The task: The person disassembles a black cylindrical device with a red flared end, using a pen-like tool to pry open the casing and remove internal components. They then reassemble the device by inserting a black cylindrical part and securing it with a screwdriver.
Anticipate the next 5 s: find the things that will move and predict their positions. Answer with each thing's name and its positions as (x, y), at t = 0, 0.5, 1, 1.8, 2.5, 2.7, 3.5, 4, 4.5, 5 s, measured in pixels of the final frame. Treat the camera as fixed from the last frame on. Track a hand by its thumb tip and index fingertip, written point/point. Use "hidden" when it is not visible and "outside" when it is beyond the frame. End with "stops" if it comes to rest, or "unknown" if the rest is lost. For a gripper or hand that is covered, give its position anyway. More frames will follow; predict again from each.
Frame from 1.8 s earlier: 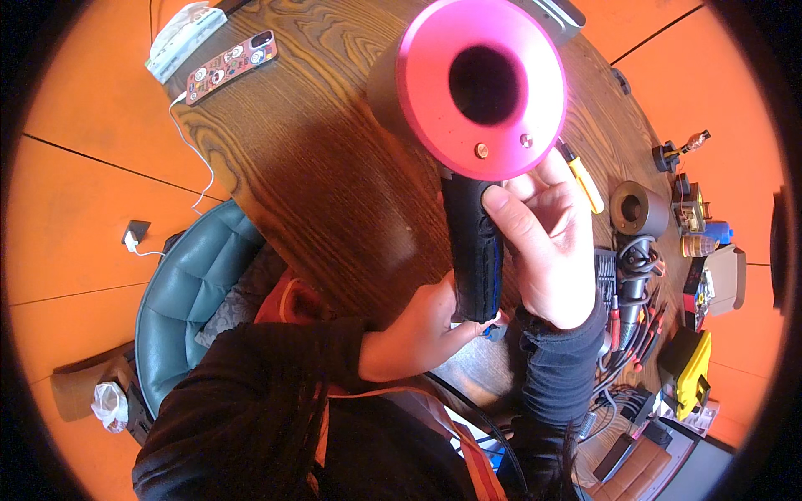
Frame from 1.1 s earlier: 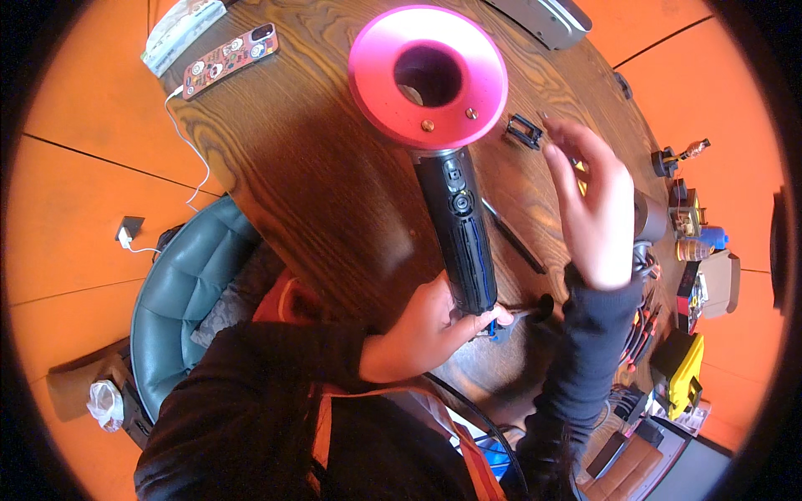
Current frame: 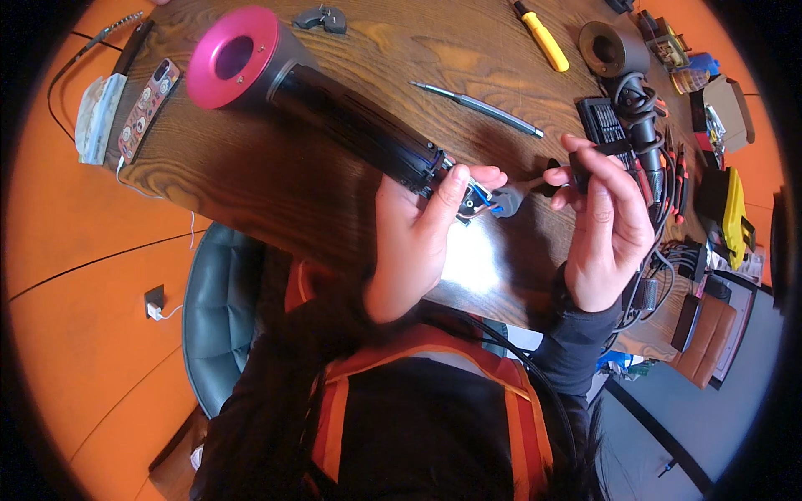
black hair dryer with pink ring head: (323, 103) (329, 105) (333, 104) (343, 103) (340, 102) (342, 103) (341, 101) (348, 101) (351, 101) (357, 103)
black plastic frame cover: (589, 167) (597, 169) (590, 163) (536, 200) (486, 212) (484, 203) (519, 199) (489, 203) (478, 199) (483, 194)
left hand: (457, 169)/(463, 162) (457, 169)/(468, 159) (459, 170)/(476, 162) (462, 171)/(469, 160) (462, 172)/(464, 162) (456, 173)/(453, 160) (468, 169)/(476, 150) (461, 168)/(460, 151) (453, 166)/(445, 147) (376, 150)/(454, 134)
right hand: (594, 176)/(593, 132) (576, 181)/(595, 124) (592, 177)/(593, 123) (499, 233)/(552, 138) (484, 243)/(502, 188) (482, 236)/(495, 183) (495, 223)/(538, 165) (484, 226)/(507, 173) (471, 224)/(489, 175) (474, 221)/(498, 171)

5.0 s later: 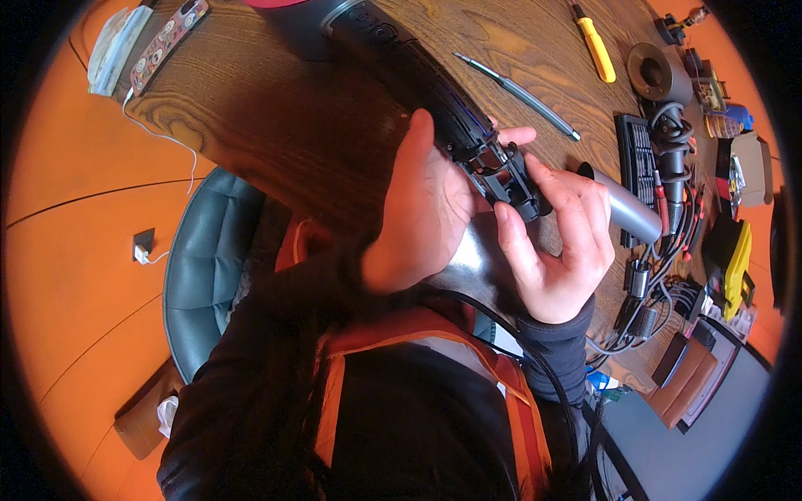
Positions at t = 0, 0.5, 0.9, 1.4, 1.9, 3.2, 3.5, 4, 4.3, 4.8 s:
black hair dryer with pink ring head: (399, 60) (408, 63) (416, 66) (421, 73) (415, 75) (415, 73) (409, 74) stops
black plastic frame cover: (514, 183) (593, 176) (590, 176) (555, 186) (602, 163) (653, 189) (663, 195) (657, 197) (639, 195) (646, 209)
left hand: (410, 112)/(495, 114) (420, 111)/(508, 117) (419, 111)/(515, 116) (423, 108)/(513, 113) (492, 181)/(499, 112) (499, 186)/(499, 119) (498, 176)/(494, 128) (501, 175)/(496, 139) (492, 179)/(491, 138) (493, 177)/(491, 137)
right hand: (499, 210)/(535, 162) (586, 205)/(603, 166) (581, 208)/(599, 168) (531, 219)/(593, 167) (605, 196)/(641, 163) (666, 219)/(662, 163) (687, 230)/(666, 167) (679, 236)/(661, 168) (656, 233)/(643, 159) (653, 212)/(637, 170)

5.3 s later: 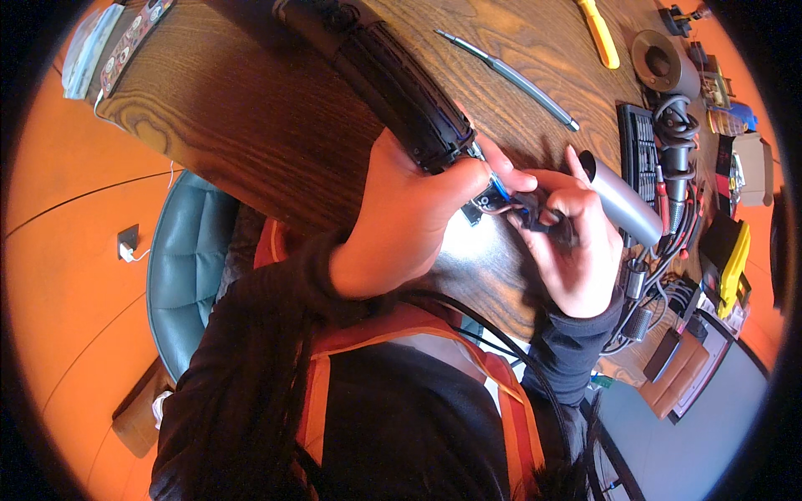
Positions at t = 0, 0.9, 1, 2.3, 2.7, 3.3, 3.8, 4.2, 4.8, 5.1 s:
black hair dryer with pink ring head: (373, 59) (387, 54) (390, 52) (385, 55) (380, 55) (383, 54) (386, 51) (398, 49) (398, 54) (399, 55)
black plastic frame cover: (551, 225) (537, 266) (540, 265) (538, 266) (528, 269) (531, 266) (608, 272) (614, 232) (519, 177) (516, 177)
left hand: (478, 170)/(475, 121) (483, 184)/(492, 110) (479, 193)/(497, 104) (493, 179)/(497, 108) (492, 152)/(506, 135) (488, 153)/(494, 135) (491, 151)/(498, 130) (500, 146)/(522, 144) (506, 145)/(501, 115) (501, 148)/(493, 112)
right hand: (518, 222)/(547, 206) (520, 237)/(516, 198) (522, 235)/(521, 196) (517, 229)/(518, 200) (514, 236)/(506, 202) (507, 237)/(507, 202) (554, 225)/(588, 186) (595, 235)/(599, 156) (489, 202)/(532, 147) (491, 198)/(523, 138)

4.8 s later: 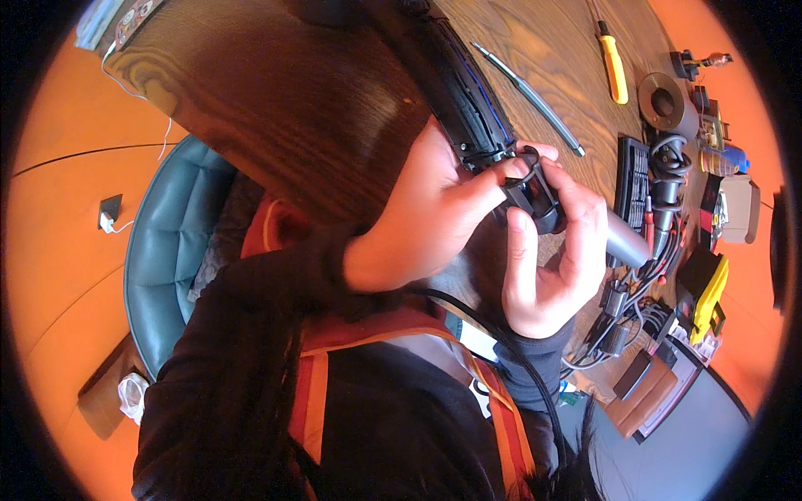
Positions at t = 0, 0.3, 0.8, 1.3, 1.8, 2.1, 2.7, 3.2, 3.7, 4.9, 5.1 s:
black hair dryer with pink ring head: (439, 58) (438, 59) (440, 60) (447, 62) (450, 62) (450, 62) (453, 62) (447, 64) outside outside outside
black plastic frame cover: (533, 190) (529, 190) (516, 187) (514, 195) (512, 190) (510, 191) (534, 211) (528, 210) (539, 113) (558, 146) (555, 147)
left hand: (525, 159)/(524, 132) (520, 162)/(516, 128) (478, 131)/(517, 115) (467, 97)/(524, 120) (446, 94)/(526, 118) (464, 102)/(533, 126) (532, 185)/(539, 129) (526, 189)/(533, 134) (546, 63)/(562, 64) (583, 100)/(587, 96) (581, 99)/(582, 91)
right hand: (500, 210)/(549, 165) (503, 207)/(542, 156) (500, 205)/(537, 154) (494, 209)/(538, 162) (499, 209)/(537, 155) (491, 215)/(530, 165) (487, 222)/(583, 185) (482, 221)/(569, 183) (539, 202)/(606, 155) (543, 207)/(588, 179) (539, 209)/(584, 182)

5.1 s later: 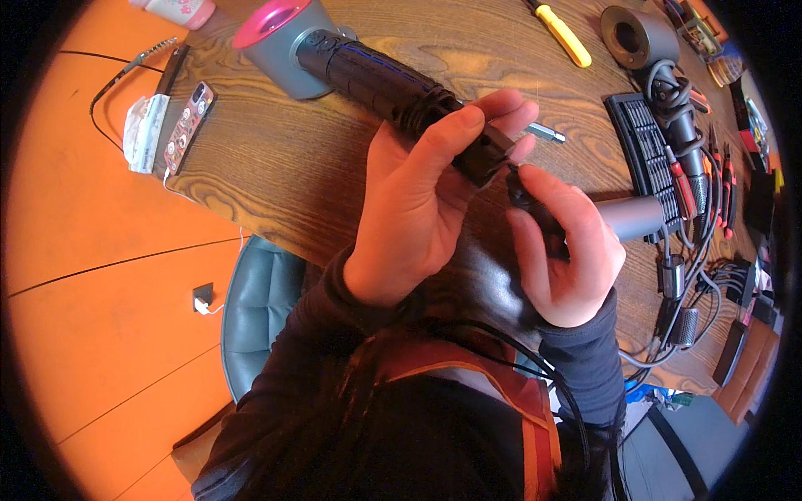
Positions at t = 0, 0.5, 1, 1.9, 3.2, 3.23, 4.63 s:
black hair dryer with pink ring head: (357, 73) (356, 73) (359, 80) (352, 102) (338, 105) (339, 106) (362, 113)
black plastic frame cover: (481, 155) (484, 153) (490, 166) (464, 194) (456, 178) (456, 179) (489, 194)
left hand: (468, 103)/(491, 89) (472, 111)/(500, 97) (481, 131)/(510, 113) (469, 172)/(495, 179) (445, 157)/(489, 146) (450, 158)/(491, 148) (474, 168)/(523, 165)
right hand: (513, 215)/(528, 172) (515, 221)/(525, 185) (506, 231)/(519, 189) (501, 251)/(515, 206) (501, 242)/(508, 185) (501, 242)/(508, 185) (492, 231)/(505, 180)

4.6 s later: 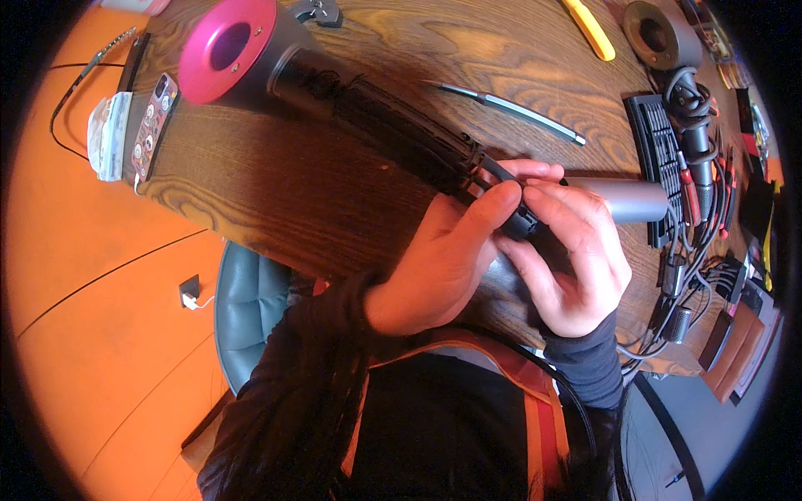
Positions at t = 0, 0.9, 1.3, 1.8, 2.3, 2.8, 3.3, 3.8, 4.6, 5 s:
black hair dryer with pink ring head: (360, 105) (360, 100) (360, 98) (361, 102) (363, 101) (364, 101) (363, 102) (368, 104) (341, 106) (335, 102)
black plastic frame cover: (509, 205) (502, 187) (508, 189) (542, 207) (512, 206) (507, 199) (509, 202) (511, 200) (503, 195) (498, 191)
left hand: (497, 181)/(543, 170) (523, 197)/(546, 171) (497, 174)/(516, 143) (390, 145)/(447, 111) (415, 144)/(441, 116) (390, 146)/(450, 117) (397, 154)/(463, 125) (411, 150)/(470, 124) (484, 186)/(458, 115) (476, 179)/(461, 112)
right hand: (508, 242)/(530, 195) (506, 229)/(527, 191) (504, 226)/(529, 181) (526, 233)/(563, 199) (510, 235)/(538, 199) (509, 229)/(533, 190) (505, 238)/(532, 196) (512, 242)/(534, 193) (535, 230)/(535, 161) (530, 233)/(544, 180)

